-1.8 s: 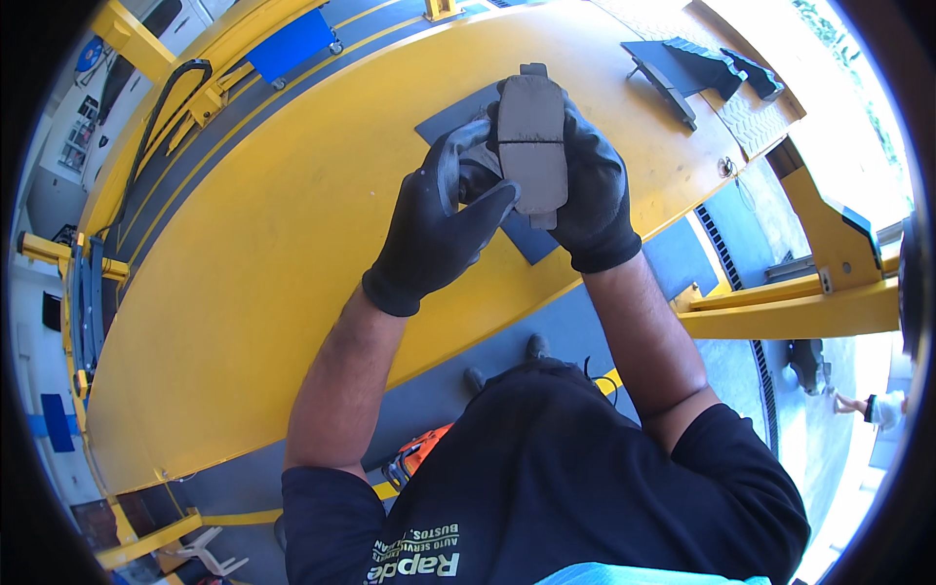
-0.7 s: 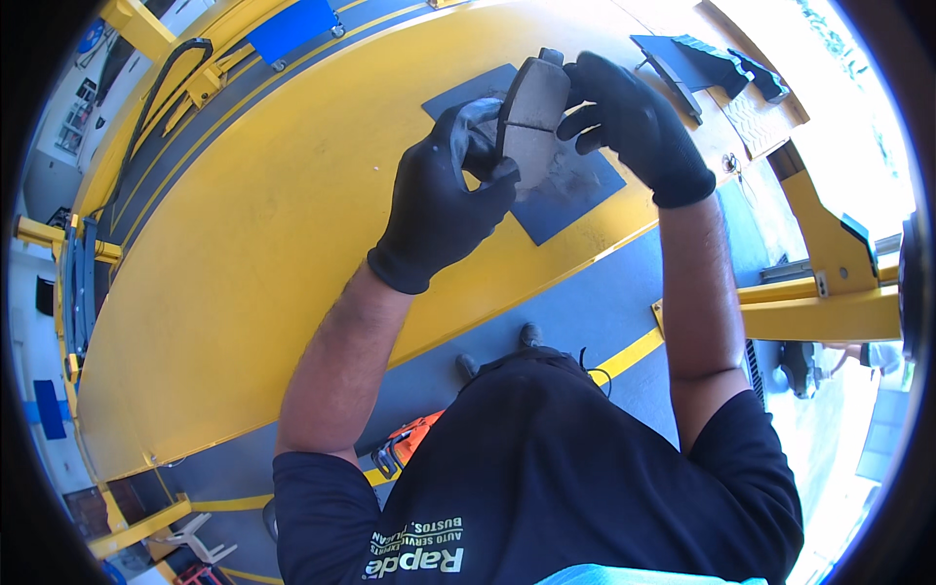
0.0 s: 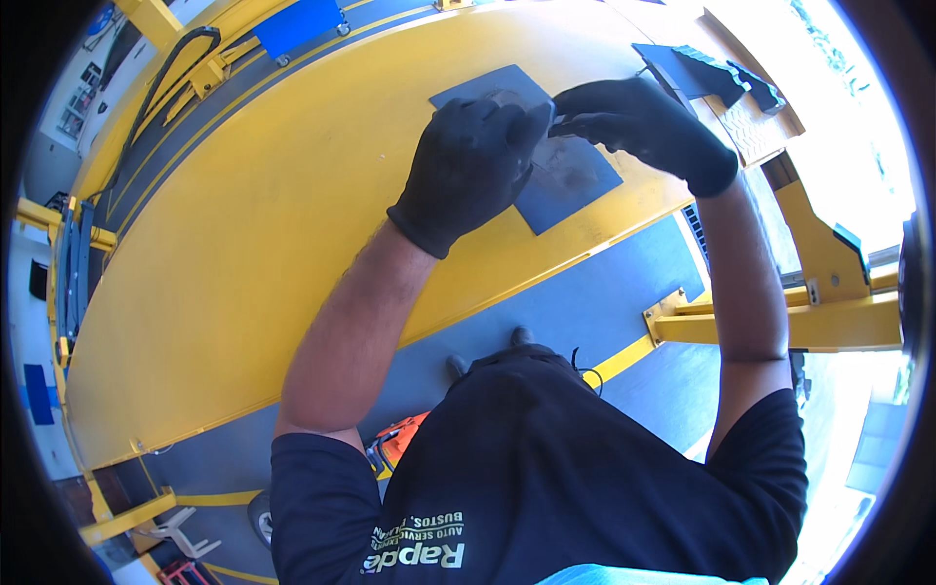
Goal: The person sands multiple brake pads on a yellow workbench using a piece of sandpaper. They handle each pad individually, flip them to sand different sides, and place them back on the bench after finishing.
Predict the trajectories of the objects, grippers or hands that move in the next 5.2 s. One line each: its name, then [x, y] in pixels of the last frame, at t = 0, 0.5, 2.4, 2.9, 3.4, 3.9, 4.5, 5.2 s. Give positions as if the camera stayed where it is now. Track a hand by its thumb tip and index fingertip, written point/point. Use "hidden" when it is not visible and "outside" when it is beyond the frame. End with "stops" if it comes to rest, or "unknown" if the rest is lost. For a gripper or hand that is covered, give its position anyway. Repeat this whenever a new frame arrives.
grey slotted brake pad: [544, 120] [530, 126] [525, 132] [523, 125] [542, 145] [545, 142] [534, 117] [541, 103]
dark sandpaper sheet: [538, 154] [509, 149] [522, 175] [519, 168] [520, 163] [514, 164] [529, 168] [522, 147]
left hand: [529, 144]/[539, 106] [526, 190]/[474, 106] [529, 201]/[490, 104] [516, 181]/[470, 103] [517, 186]/[470, 101] [517, 187]/[477, 105] [530, 185]/[503, 99] [524, 194]/[469, 100]
right hand: [592, 135]/[561, 119] [556, 161]/[551, 133] [530, 149]/[516, 124] [528, 141]/[517, 116] [556, 163]/[539, 138] [542, 161]/[538, 131] [535, 124]/[531, 109] [545, 102]/[543, 87]

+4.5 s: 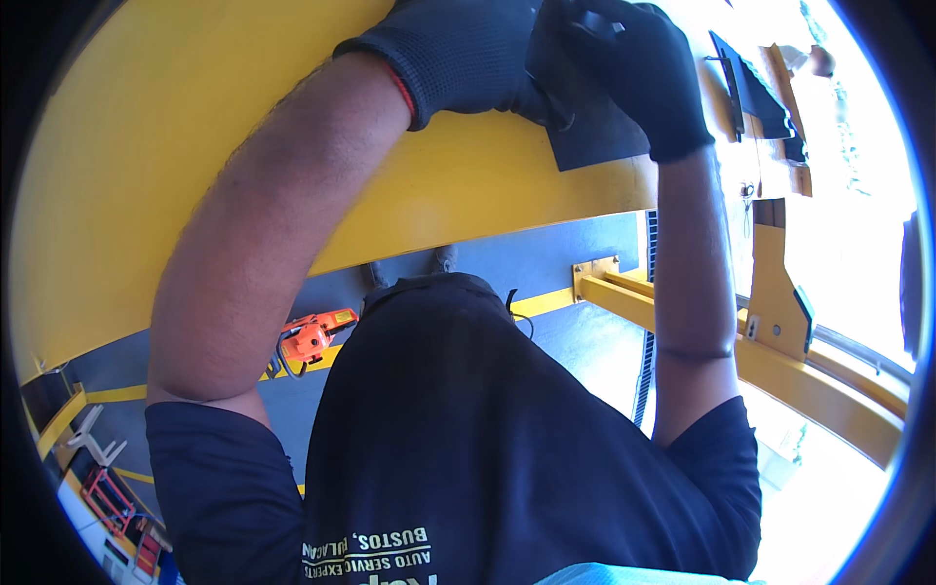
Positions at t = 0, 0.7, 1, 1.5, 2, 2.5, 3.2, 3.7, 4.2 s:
grey slotted brake pad: [592, 32] [611, 20] [703, 64] [729, 150] [721, 111] [705, 86] [721, 108] [735, 134] [723, 153]
dark sandpaper sheet: [573, 85] [571, 57] [574, 55] [590, 72] stops
left hand: [563, 105]/outside [544, 111]/outside [543, 121]/outside [535, 104]/[531, 5] [544, 111]/[525, 6] [552, 115]/[531, 9] [628, 262]/[699, 167] [731, 136]/[685, 104] [732, 85]/[708, 106]
right hand: [591, 40]/[590, 23] [618, 24]/[615, 8] [714, 71]/[670, 31] [731, 151]/[716, 128] [711, 92]/[704, 82] [692, 86]/[711, 76] [691, 114]/[728, 113] [712, 145]/[729, 127] [724, 99]/[743, 91]

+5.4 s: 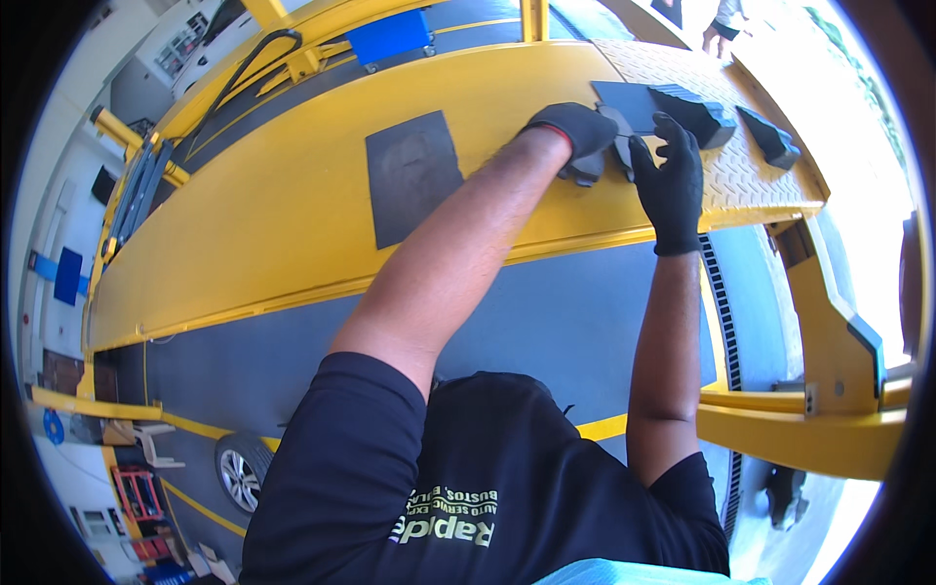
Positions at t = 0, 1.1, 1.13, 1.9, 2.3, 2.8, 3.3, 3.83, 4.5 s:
dark sandpaper sheet: [414, 177] [446, 219] [444, 225] [652, 486] [701, 584] [745, 577] [746, 566] [736, 542] [732, 543]
left hand: [606, 128]/[592, 144] [395, 201]/[395, 175] [395, 208]/[393, 179] [623, 429]/[638, 408] [715, 548]/[719, 542] [758, 551]/[759, 548] [782, 525]/[780, 519] [774, 526]/[773, 523] [765, 527]/[763, 524]
right hand: [630, 142]/[652, 119] [500, 295]/[491, 267] [500, 295]/[494, 265] [614, 516]/[640, 500] outside outside [731, 576]/[732, 576] [731, 540]/[728, 548] [729, 542]/[726, 541]

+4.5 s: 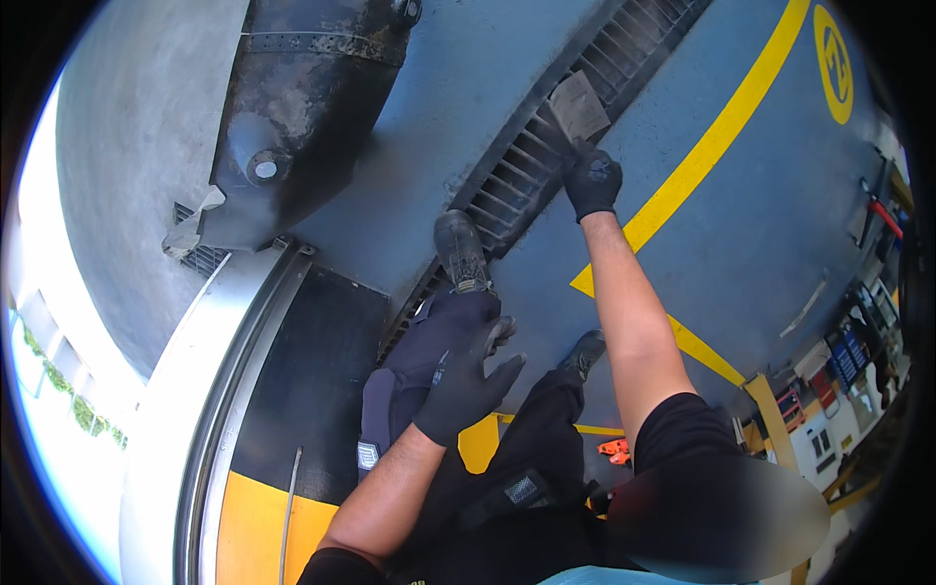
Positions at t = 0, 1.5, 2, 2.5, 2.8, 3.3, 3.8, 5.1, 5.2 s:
dark sandpaper sheet: [579, 107] [782, 539] [841, 412] [653, 506] [568, 574] [525, 584] stops
left hand: [523, 364]/[511, 327] [795, 553]/[801, 542] [834, 430]/[839, 425] [657, 512]/[658, 509] [579, 574]/[574, 573] outside stops
right hand: [584, 147]/[584, 142] [757, 556]/[762, 549] [591, 478]/[581, 472] [588, 466]/[584, 459] [559, 554]/[553, 552] outside outside outside outside

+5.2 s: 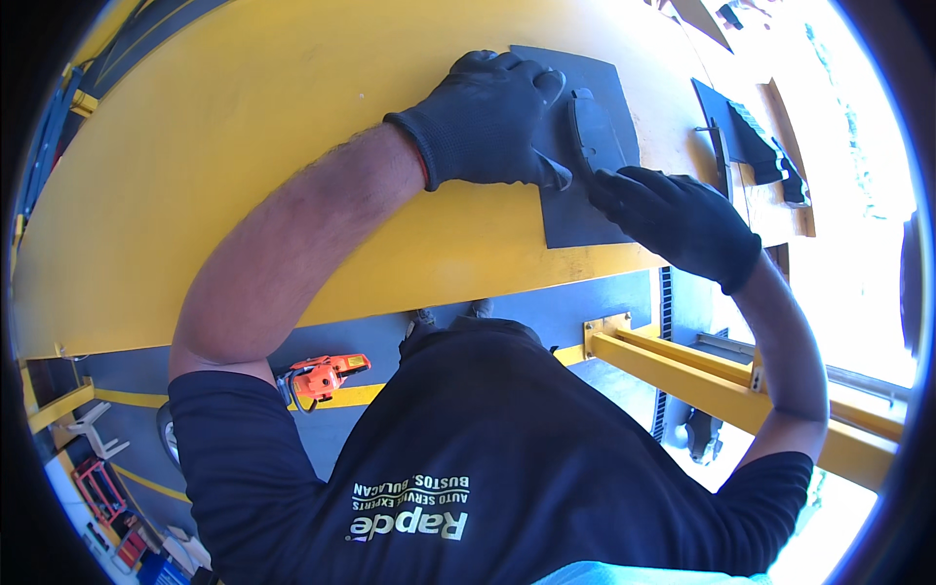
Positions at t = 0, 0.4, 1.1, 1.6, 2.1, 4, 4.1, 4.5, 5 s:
grey slotted brake pad: [597, 137] [594, 126] [558, 78] [561, 102] [554, 81] [555, 69] [558, 75] [553, 97] [561, 100]
dark sandpaper sheet: [576, 149] [571, 141] [571, 126] [561, 129] [563, 132] [565, 137] [568, 139] [559, 129] [567, 134]
left hand: [552, 174]/[545, 74] [553, 165]/[542, 68] [550, 138]/[533, 46] [544, 139]/[534, 56] [543, 131]/[519, 41] [543, 121]/[522, 43] [542, 123]/[521, 46] [539, 119]/[516, 47] [542, 124]/[522, 55]
right hand: [635, 217]/[598, 192] [594, 158]/[593, 120] [551, 86]/[549, 68] [552, 106]/[563, 85] [547, 101]/[538, 74] [549, 77]/[544, 48] [552, 83]/[547, 56] [550, 98]/[540, 72] [547, 98]/[545, 77]

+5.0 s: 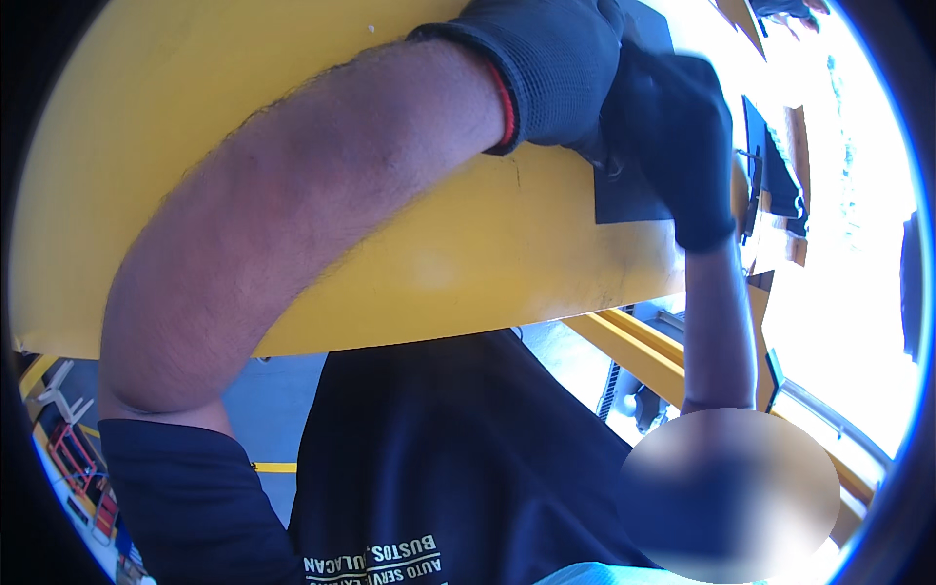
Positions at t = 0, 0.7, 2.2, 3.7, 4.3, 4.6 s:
grey slotted brake pad: [629, 91] [626, 111] [650, 65] [628, 53] stops
left hand: [598, 112]/[593, 22] [600, 116]/[585, 14] [611, 150]/[601, 9] [612, 153]/[610, 21] [608, 145]/[605, 18] [609, 134]/[613, 30]
right hand: [608, 80]/[611, 56] [614, 104]/[610, 76] [630, 72]/[632, 46] [622, 54]/[624, 32] [633, 67]/[640, 33] [630, 53]/[638, 26]

